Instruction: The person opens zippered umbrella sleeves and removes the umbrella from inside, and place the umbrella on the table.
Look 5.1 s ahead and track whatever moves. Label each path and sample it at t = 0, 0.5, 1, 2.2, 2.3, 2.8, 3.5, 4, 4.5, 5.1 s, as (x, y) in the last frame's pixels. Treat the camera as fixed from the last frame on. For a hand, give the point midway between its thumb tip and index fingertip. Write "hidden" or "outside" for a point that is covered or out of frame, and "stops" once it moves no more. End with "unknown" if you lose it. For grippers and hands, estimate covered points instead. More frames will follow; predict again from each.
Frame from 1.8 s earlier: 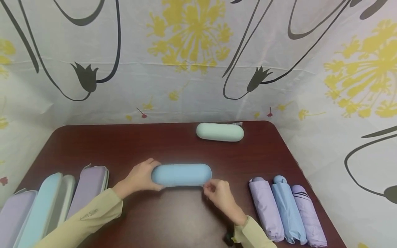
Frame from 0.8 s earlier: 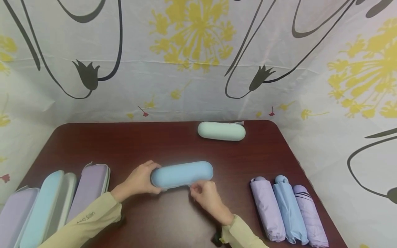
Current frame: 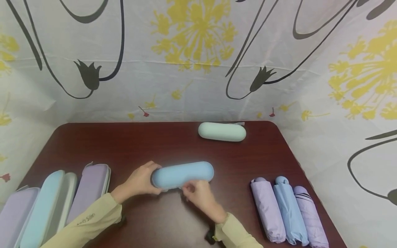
light blue capsule-shaped umbrella case: (183, 175) (184, 175) (186, 177) (183, 183) (183, 183) (181, 183) (176, 182) (171, 182) stops
left hand: (167, 179) (165, 177) (164, 168) (186, 168) (188, 173) (185, 180) (175, 178) stops
right hand: (188, 187) (211, 165) (212, 180) (203, 185) (205, 182) (203, 180) (195, 172) (186, 172) (186, 173) (190, 171)

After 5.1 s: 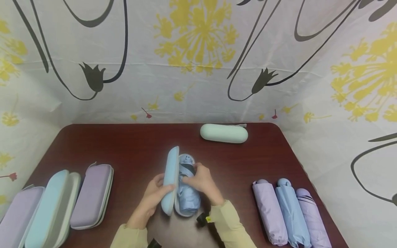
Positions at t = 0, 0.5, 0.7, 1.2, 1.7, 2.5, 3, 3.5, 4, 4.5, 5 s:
light blue capsule-shaped umbrella case: (174, 182) (170, 183) (160, 183) (138, 185) (129, 184) (126, 184) (126, 184) (126, 184) (126, 184) (121, 183) (118, 184)
blue and black patterned folded umbrella: (188, 184) (193, 184) (201, 184) (230, 193) (244, 199) (254, 204) (260, 207) (267, 209) stops
plain lavender folded umbrella: (270, 211) (270, 211) (270, 211) (270, 211) (270, 211) (280, 210) (284, 216) (289, 219) (288, 224) stops
plain light blue folded umbrella: (293, 214) (293, 214) (293, 214) (293, 214) (293, 214) (295, 214) (301, 214) (307, 215) stops
lavender folded umbrella with black stripes: (313, 219) (313, 219) (313, 219) (313, 219) (313, 219) (314, 219) (319, 219) (325, 220) stops
left hand: (174, 180) (165, 180) (155, 181) (134, 184) (126, 184) (124, 185) (124, 185) (123, 185) (124, 186) (124, 179) (155, 160)
right hand: (192, 172) (198, 172) (206, 173) (234, 182) (247, 188) (257, 193) (263, 196) (269, 197) (269, 197) (269, 190) (263, 183)

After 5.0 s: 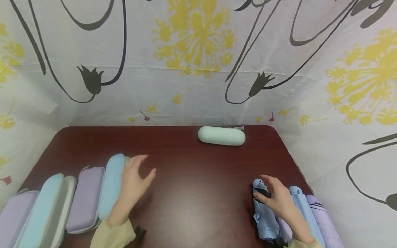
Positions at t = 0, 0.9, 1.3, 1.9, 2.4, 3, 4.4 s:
mint green capsule-shaped umbrella case: (221, 136) (221, 136) (221, 136) (221, 136) (221, 136) (220, 135) (191, 149)
left hand: (153, 163) (188, 143) (194, 138) (200, 136) (201, 138) (194, 141) (178, 149)
right hand: (261, 185) (248, 159) (243, 147) (240, 138) (239, 138) (237, 135) (210, 148)

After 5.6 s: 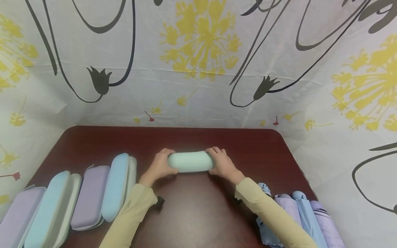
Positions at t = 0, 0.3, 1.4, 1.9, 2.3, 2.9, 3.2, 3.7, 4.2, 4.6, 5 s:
mint green capsule-shaped umbrella case: (192, 162) (190, 171) (187, 185) (187, 184) (187, 185) (188, 185) (188, 185) (186, 183) stops
left hand: (179, 161) (177, 170) (170, 184) (170, 185) (170, 185) (171, 186) (171, 186) (169, 185) (169, 186) stops
right hand: (211, 161) (210, 171) (214, 174) (211, 173) (212, 172) (214, 171) (215, 173) (220, 176) (221, 178) (218, 179) (214, 181)

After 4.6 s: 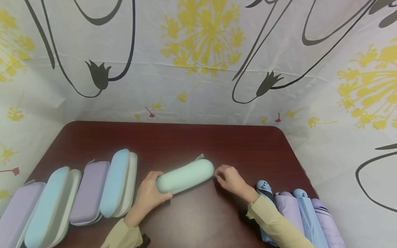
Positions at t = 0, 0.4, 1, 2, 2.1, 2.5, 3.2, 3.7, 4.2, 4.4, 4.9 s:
mint green capsule-shaped umbrella case: (185, 177) (185, 177) (185, 178) (188, 179) (188, 179) (190, 179) (193, 178) (194, 180) stops
left hand: (169, 183) (169, 185) (170, 192) (181, 199) (183, 199) (189, 203) (185, 173) (197, 160) (190, 162) (187, 163) (185, 163)
right hand: (219, 176) (215, 178) (211, 179) (205, 186) (205, 186) (208, 191) (211, 193) (211, 193) (213, 191) (214, 190) (215, 193)

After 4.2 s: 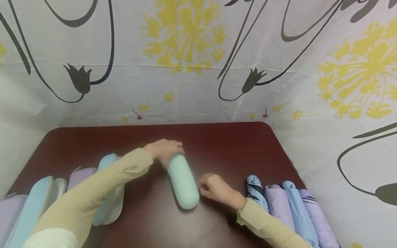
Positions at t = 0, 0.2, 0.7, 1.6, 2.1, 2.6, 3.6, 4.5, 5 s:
left hand: (180, 163) (177, 163) (174, 163) (171, 168) (169, 172) (167, 177) (163, 180) stops
right hand: (204, 189) (204, 188) (206, 191) (213, 192) (216, 195) (217, 192) (209, 188) (192, 189) (183, 191)

